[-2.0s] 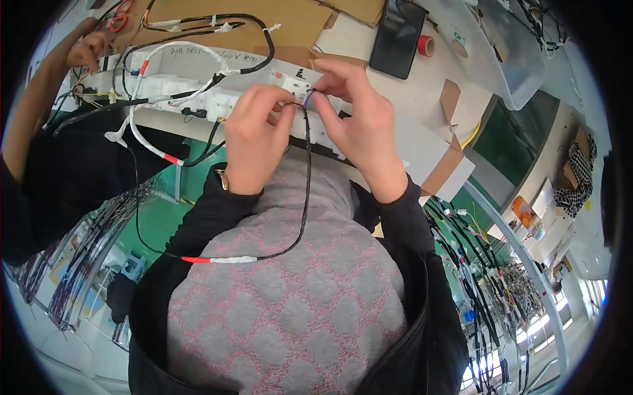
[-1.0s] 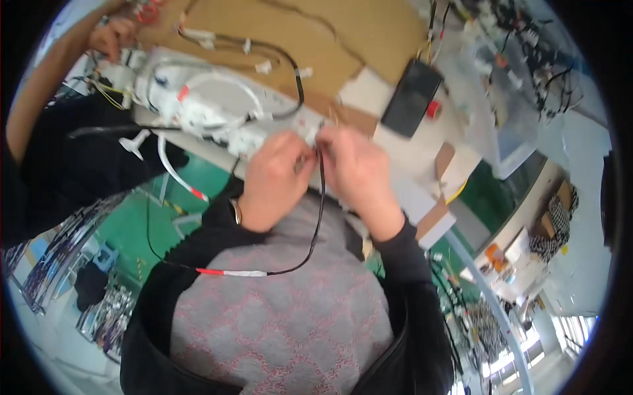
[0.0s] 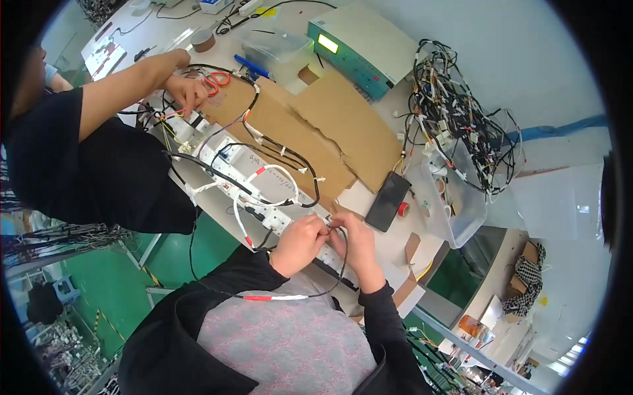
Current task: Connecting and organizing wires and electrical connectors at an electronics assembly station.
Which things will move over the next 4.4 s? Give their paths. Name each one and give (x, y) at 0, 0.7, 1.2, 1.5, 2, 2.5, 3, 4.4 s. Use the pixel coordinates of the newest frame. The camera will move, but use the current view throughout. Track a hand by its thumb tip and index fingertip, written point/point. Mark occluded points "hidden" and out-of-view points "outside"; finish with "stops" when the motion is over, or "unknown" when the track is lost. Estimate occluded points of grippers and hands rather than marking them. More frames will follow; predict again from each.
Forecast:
black and white wire harness: (316, 197) (303, 196) (265, 144) (252, 228) (278, 182) (290, 189) (379, 369) hidden
left hand: (325, 237)/(320, 235) (314, 263)/(316, 245) (239, 163)/(223, 142) (199, 225)/(212, 192) (226, 173)/(215, 138) (195, 165)/(198, 149) (228, 303)/(265, 230) (177, 243)/(177, 234)
right hand: (333, 231)/(336, 220) (379, 281)/(390, 274) (268, 210)/(278, 210) (346, 364)/(337, 369) (292, 254)/(311, 252) (322, 305)/(313, 283) outside (363, 301)/(372, 302)

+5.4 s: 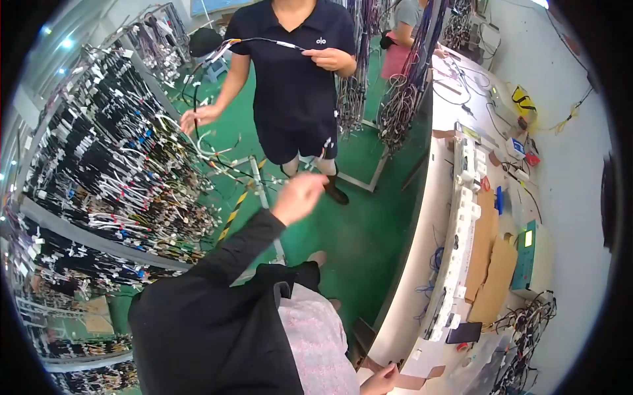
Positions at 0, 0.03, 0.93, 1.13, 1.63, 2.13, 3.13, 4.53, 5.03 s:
black and white wire harness: (229, 42) (229, 42) (350, 128) (359, 137) (435, 210) (472, 222) (491, 188) (498, 159) (514, 164)
left hand: (328, 217)/(333, 207) (317, 197)/(322, 189) (341, 183)/(345, 178) (347, 193)/(359, 189) (388, 222)/(407, 211) (417, 232)/(417, 228) (430, 207)/(419, 212) (446, 212)/(433, 216) (471, 209)/(465, 224)
right hand: (396, 366)/(393, 368) (396, 366)/(394, 368) (351, 172)/(360, 167) (367, 177)/(365, 172) (402, 220)/(408, 208) (463, 205)/(469, 200) (459, 197)/(463, 195) (454, 207)/(468, 209) (472, 274)/(456, 269)

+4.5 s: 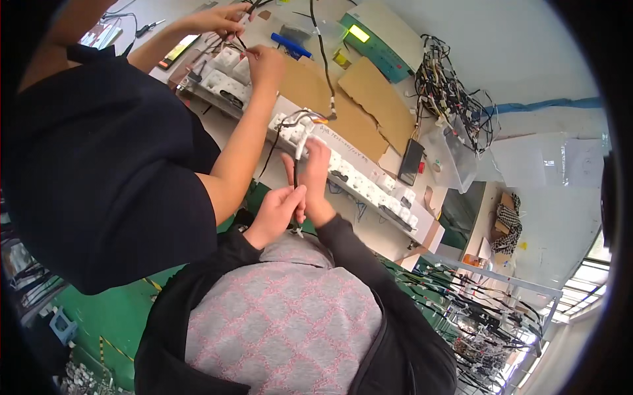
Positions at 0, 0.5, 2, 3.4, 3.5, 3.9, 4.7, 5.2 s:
black and white wire harness: (315, 120) (337, 106) (349, 90) (349, 90) (349, 92) (342, 89) stops
left hand: (304, 190)/(302, 208) (339, 187)/(343, 189) (310, 184)/(303, 169) (288, 166)/(284, 163) (288, 152)/(288, 148) (285, 151)/(283, 148) (289, 154)/(296, 147) (290, 153)/(293, 145)
right hand: (286, 149)/(301, 134) (401, 206)/(384, 218) (313, 180)/(311, 186) (325, 154)/(318, 157) (326, 154)/(321, 155) (322, 157)/(321, 153) (308, 136)/(314, 128) (302, 132)/(308, 128)

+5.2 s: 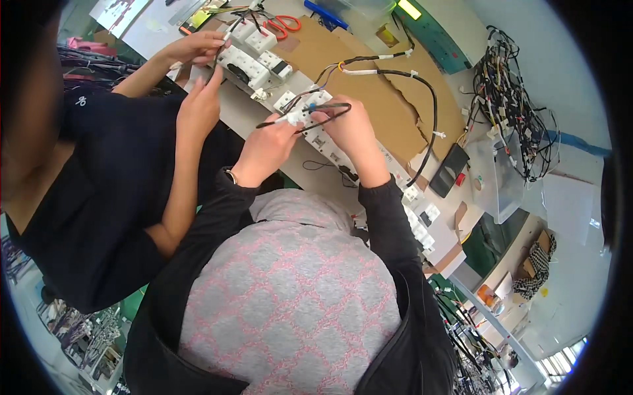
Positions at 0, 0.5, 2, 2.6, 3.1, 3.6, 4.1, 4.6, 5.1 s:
black and white wire harness: (364, 72) (363, 72) (405, 77) (427, 121) (415, 128) (358, 118) (389, 113) (417, 93) (378, 111)
left hand: (296, 136)/(301, 128) (296, 134)/(297, 129) (295, 124)/(300, 124) (298, 133)/(310, 124) (316, 198)/(317, 194) (254, 192)/(253, 190) (300, 193)/(302, 173) (293, 198)/(293, 193) (255, 196)/(253, 194)
right hand: (315, 115)/(323, 110) (317, 106)/(325, 101) (387, 221)/(398, 217) (358, 217)/(354, 213) (378, 172)/(365, 164) (348, 158)/(346, 151) (348, 154)/(345, 147) (384, 141)/(384, 127) (348, 157)/(353, 149)

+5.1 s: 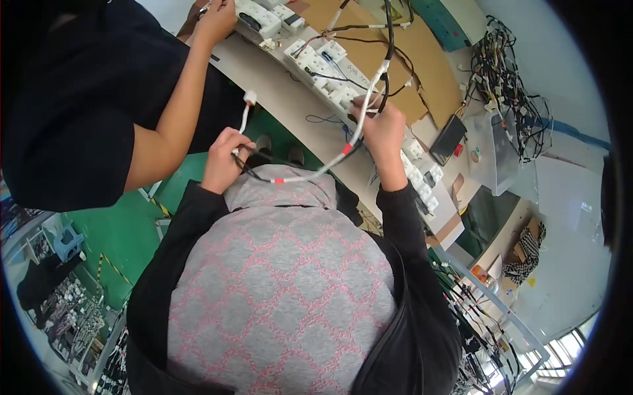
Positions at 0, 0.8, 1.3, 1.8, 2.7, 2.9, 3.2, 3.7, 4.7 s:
black and white wire harness: (386, 64) (391, 58) (411, 98) (414, 108) (402, 114) (406, 116) (397, 110) (403, 109) (399, 106)
left hand: (250, 149)/(249, 146) (309, 120)/(304, 116) (304, 95)/(313, 90) (317, 100)/(310, 88) (322, 86)/(321, 73) (297, 111)/(294, 100) (316, 163)/(316, 157) (352, 175)/(369, 138) (342, 167)/(348, 162)
right hand: (355, 105)/(359, 98) (344, 104)/(362, 92) (327, 107)/(331, 93) (320, 93)/(321, 83) (327, 95)/(343, 84) (359, 151)/(369, 136) (340, 190)/(343, 178) (357, 178)/(368, 157) (355, 174)/(363, 164)

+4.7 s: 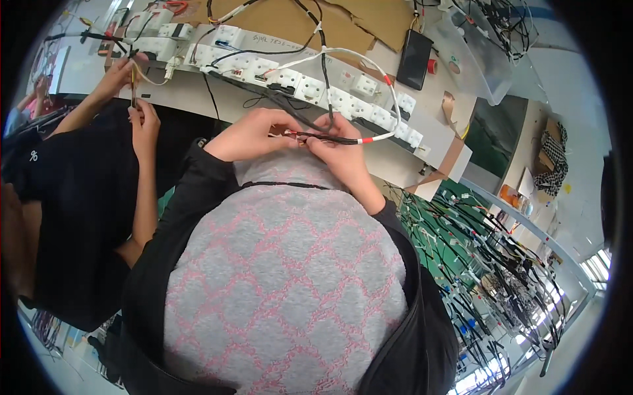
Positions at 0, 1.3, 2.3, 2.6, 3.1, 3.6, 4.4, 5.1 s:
black and white wire harness: (323, 50) (319, 41) (320, 36) (319, 44) (327, 60) (332, 56) (330, 57) (320, 52)
left hand: (290, 142)/(297, 133) (294, 82)/(302, 77) (312, 76)/(321, 57) (306, 78)/(319, 62) (220, 123)/(204, 110) (232, 137)/(229, 140) (321, 149)/(322, 153) (306, 142)/(303, 141)
right hand: (307, 142)/(314, 128) (309, 103)/(318, 92) (333, 83)/(328, 66) (343, 94)/(337, 86) (333, 111)/(336, 109) (341, 117)/(343, 113) (349, 107)/(351, 89) (345, 118)/(342, 97)

